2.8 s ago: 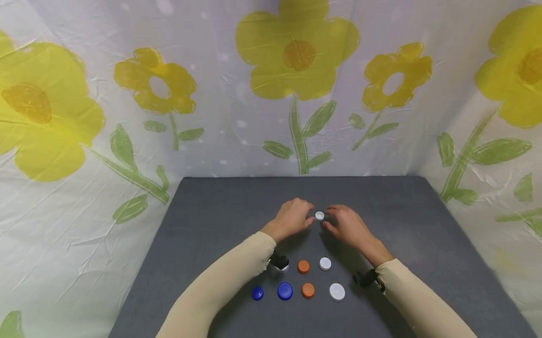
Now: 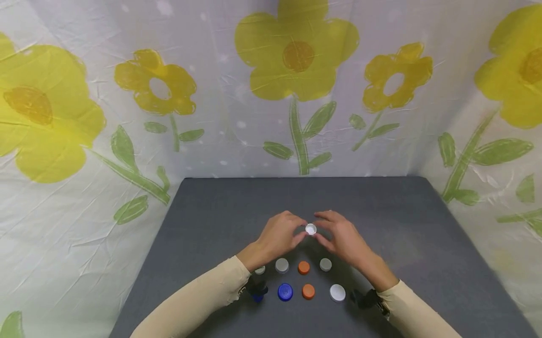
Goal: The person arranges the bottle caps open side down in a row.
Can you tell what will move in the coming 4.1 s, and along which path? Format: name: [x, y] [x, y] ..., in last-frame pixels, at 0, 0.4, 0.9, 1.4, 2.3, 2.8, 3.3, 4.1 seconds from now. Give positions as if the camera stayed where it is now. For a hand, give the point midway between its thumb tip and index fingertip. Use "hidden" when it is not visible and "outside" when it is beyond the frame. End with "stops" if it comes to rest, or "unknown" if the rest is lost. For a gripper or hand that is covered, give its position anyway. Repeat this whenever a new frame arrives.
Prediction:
small white bottle cap with printed logo: [311, 229] [305, 240] [298, 250] [296, 252] [292, 252] [292, 252] [296, 250] [293, 234]
left hand: [302, 229] [296, 241] [290, 251] [287, 253] [285, 254] [286, 256] [288, 252] [285, 236]
right hand: [308, 230] [302, 241] [295, 252] [292, 254] [292, 253] [291, 250] [292, 249] [289, 237]

